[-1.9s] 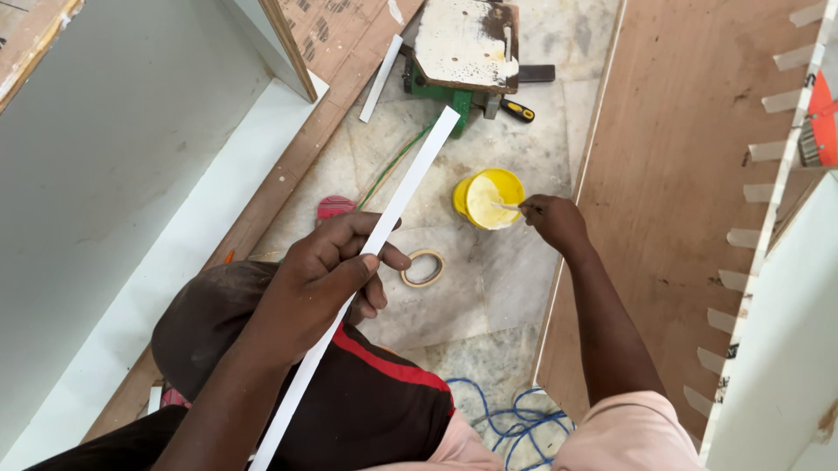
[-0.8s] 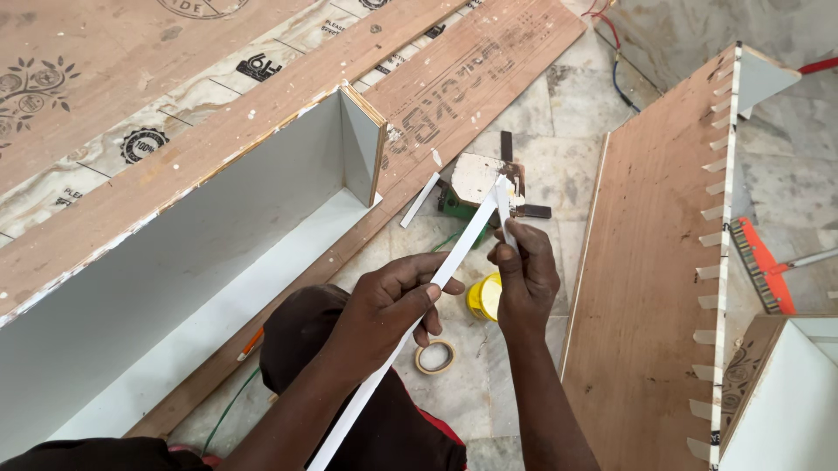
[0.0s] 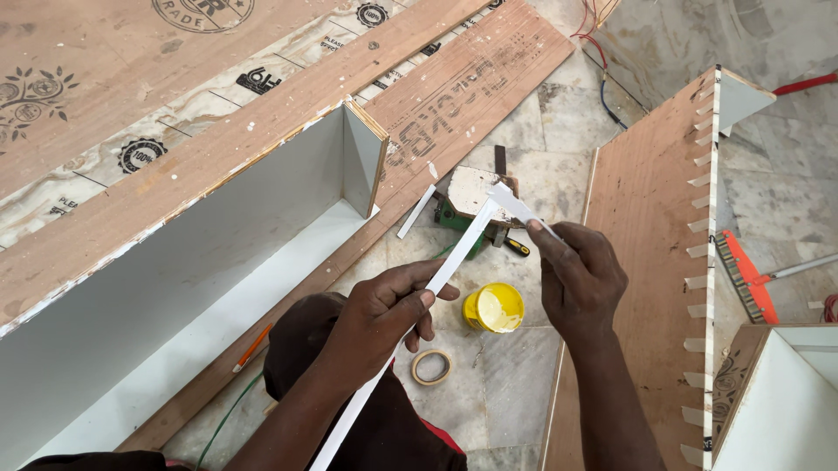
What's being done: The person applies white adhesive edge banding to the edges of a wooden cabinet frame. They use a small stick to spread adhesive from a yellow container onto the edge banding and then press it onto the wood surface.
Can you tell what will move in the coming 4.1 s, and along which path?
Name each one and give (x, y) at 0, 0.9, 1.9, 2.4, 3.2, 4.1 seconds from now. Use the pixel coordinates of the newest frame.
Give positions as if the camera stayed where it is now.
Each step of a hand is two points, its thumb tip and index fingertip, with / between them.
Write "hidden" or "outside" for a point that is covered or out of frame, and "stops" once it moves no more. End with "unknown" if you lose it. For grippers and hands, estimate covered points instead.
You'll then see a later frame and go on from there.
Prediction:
long white edge banding strip: (419, 307) (425, 299) (441, 298) (423, 284) (427, 272) (421, 250)
small white glue spreader stick: (522, 212) (488, 239) (491, 236) (505, 271) (481, 227) (468, 218)
left hand: (427, 299)/(445, 264) (432, 286)/(449, 253) (439, 300)/(463, 250) (422, 289)/(443, 268) (420, 282)/(446, 248) (412, 260)/(433, 234)
right hand: (542, 240)/(534, 223) (495, 272)/(494, 247) (488, 270)/(496, 238) (519, 291)/(511, 264) (483, 255)/(483, 226) (490, 246)/(479, 215)

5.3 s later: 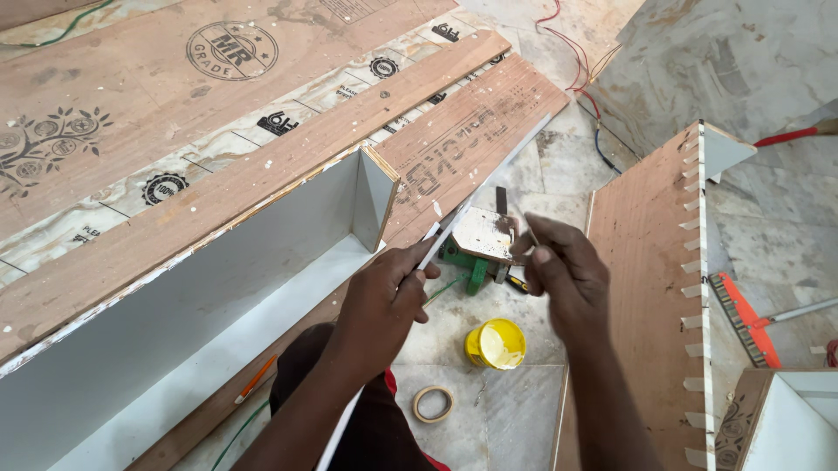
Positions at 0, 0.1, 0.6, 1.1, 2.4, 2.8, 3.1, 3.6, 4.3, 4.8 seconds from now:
long white edge banding strip: (424, 262) (431, 262) (431, 254) (428, 243) (433, 210) (440, 222) (446, 201) (444, 185) (444, 198) (441, 186)
small white glue spreader stick: (525, 224) (512, 196) (466, 242) (469, 244) (479, 216) (470, 187) (460, 191) (481, 210) (455, 187) (493, 164)
left hand: (419, 276)/(432, 243) (424, 272)/(439, 246) (421, 266)/(440, 248) (417, 259)/(430, 246) (412, 245)/(429, 223) (418, 253)/(439, 226) (417, 253)/(436, 231) (408, 244)/(425, 219) (412, 254)/(432, 232) (410, 241)/(426, 219)
right hand: (538, 250)/(528, 221) (522, 241)/(520, 210) (493, 268)/(482, 240) (496, 275)/(488, 249) (504, 255)/(493, 228) (495, 227)/(483, 196) (481, 237)/(473, 205) (508, 251)/(497, 220) (470, 234)/(467, 200) (514, 216)/(505, 184)

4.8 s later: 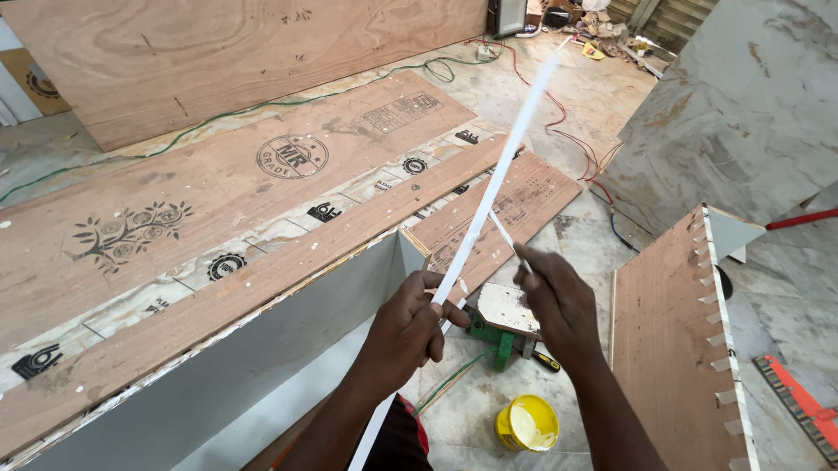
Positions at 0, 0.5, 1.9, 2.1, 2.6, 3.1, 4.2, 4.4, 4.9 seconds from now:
long white edge banding strip: (462, 256) (474, 234) (454, 242) (470, 207) (472, 222) (447, 245) (460, 216) (450, 213) (456, 235)
small white glue spreader stick: (507, 237) (471, 255) (467, 265) (476, 279) (456, 262) (462, 262) (467, 256) (470, 265) (454, 252)
left hand: (438, 304)/(452, 286) (438, 304)/(451, 286) (429, 301)/(441, 285) (425, 296)/(436, 279) (428, 296)/(441, 271) (426, 296)/(439, 273) (429, 299)/(443, 268) (425, 296)/(435, 280) (432, 296)/(444, 275)
right hand: (530, 280)/(519, 253) (494, 293)/(485, 265) (483, 300)/(475, 271) (508, 310)/(493, 282) (492, 297)/(476, 270) (486, 298)/(474, 268) (483, 293)/(476, 263) (501, 298)/(489, 269) (489, 283)/(473, 256)

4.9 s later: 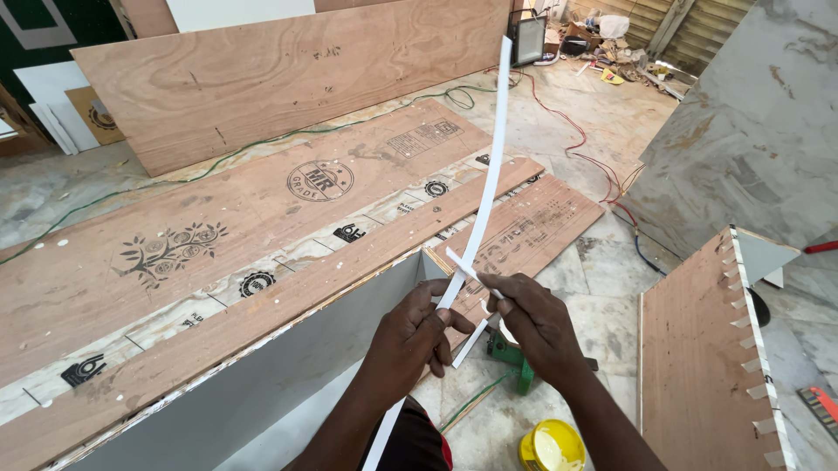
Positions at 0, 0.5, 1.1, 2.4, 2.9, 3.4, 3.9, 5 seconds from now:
long white edge banding strip: (470, 253) (457, 250) (463, 266) (453, 249) (452, 248) (440, 278) (425, 355) (426, 359)
small white glue spreader stick: (469, 270) (475, 286) (480, 256) (454, 270) (467, 281) (532, 271) (491, 315) (444, 353)
left hand: (446, 312)/(459, 292) (436, 313)/(453, 286) (443, 311)/(459, 285) (428, 311)/(446, 284) (424, 307)/(440, 282) (420, 330)/(431, 324) (419, 372)/(428, 365) (426, 379)/(432, 374)
right hand: (503, 301)/(487, 273) (511, 322)/(495, 294) (511, 290)/(495, 265) (492, 297)/(473, 270) (507, 314)/(491, 287) (549, 313)/(539, 285) (509, 345)/(498, 325) (457, 378)/(450, 358)

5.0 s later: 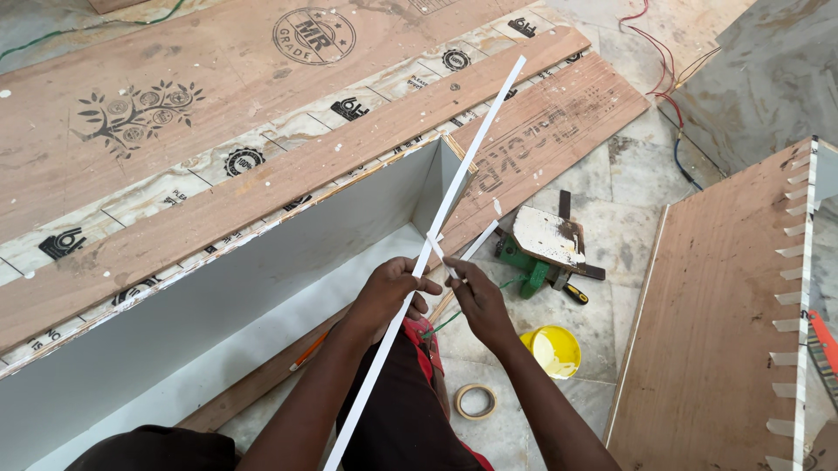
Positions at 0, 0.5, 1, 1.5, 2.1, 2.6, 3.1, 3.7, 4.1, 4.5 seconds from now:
long white edge banding strip: (423, 259) (424, 269) (429, 258) (421, 267) (430, 259) (423, 270) (424, 272) (423, 260) (428, 271) (423, 289)
small white glue spreader stick: (441, 254) (449, 236) (441, 256) (474, 260) (451, 240) (443, 260) (453, 243) (439, 282) (446, 255) (443, 268)
left hand: (422, 280)/(427, 274) (418, 283)/(429, 266) (422, 279)/(430, 270) (412, 313)/(393, 318) (408, 304)/(413, 300) (407, 299)/(418, 296) (404, 308)/(420, 293) (405, 302)/(419, 295) (409, 308)/(427, 290) (414, 307)/(429, 293)
right hand: (454, 280)/(447, 259) (470, 263)/(457, 239) (453, 283)/(449, 262) (489, 291)/(481, 270) (472, 266)/(461, 248) (452, 290)/(448, 267) (473, 272)/(462, 251) (456, 312)/(450, 290) (466, 285)/(455, 263) (455, 296)/(448, 271)

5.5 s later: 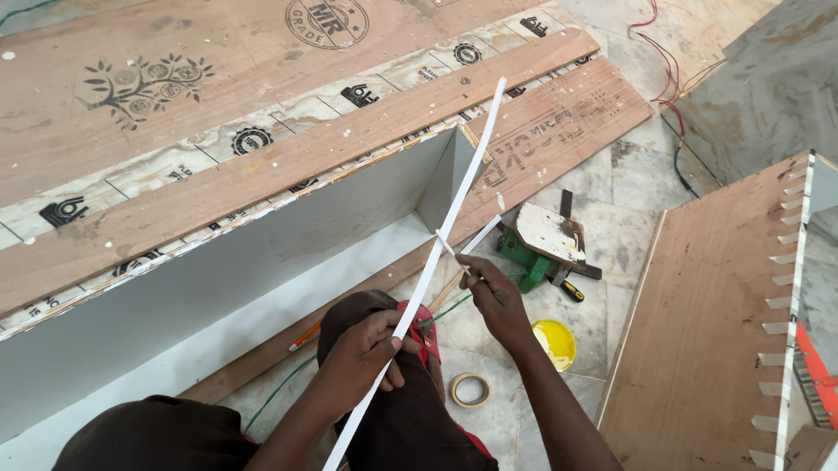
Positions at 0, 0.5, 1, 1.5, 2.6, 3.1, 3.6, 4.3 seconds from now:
long white edge banding strip: (427, 275) (422, 283) (421, 290) (415, 292) (424, 308) (418, 301) (414, 293) (413, 300)
small white glue spreader stick: (449, 249) (442, 267) (460, 265) (435, 273) (450, 270) (482, 286) (451, 255) (432, 278)
left hand: (395, 337)/(411, 319) (397, 331)/(410, 312) (399, 328)/(415, 316) (399, 324)/(416, 316) (415, 325)/(433, 313) (410, 329)/(425, 313) (399, 322)/(418, 303) (400, 330)/(417, 315)
right hand: (470, 281)/(459, 260) (455, 300)/(448, 275) (481, 297)/(468, 275) (451, 310)/(443, 283) (468, 310)/(459, 282) (514, 329)/(496, 295) (473, 291)/(465, 263) (443, 314)/(440, 288)

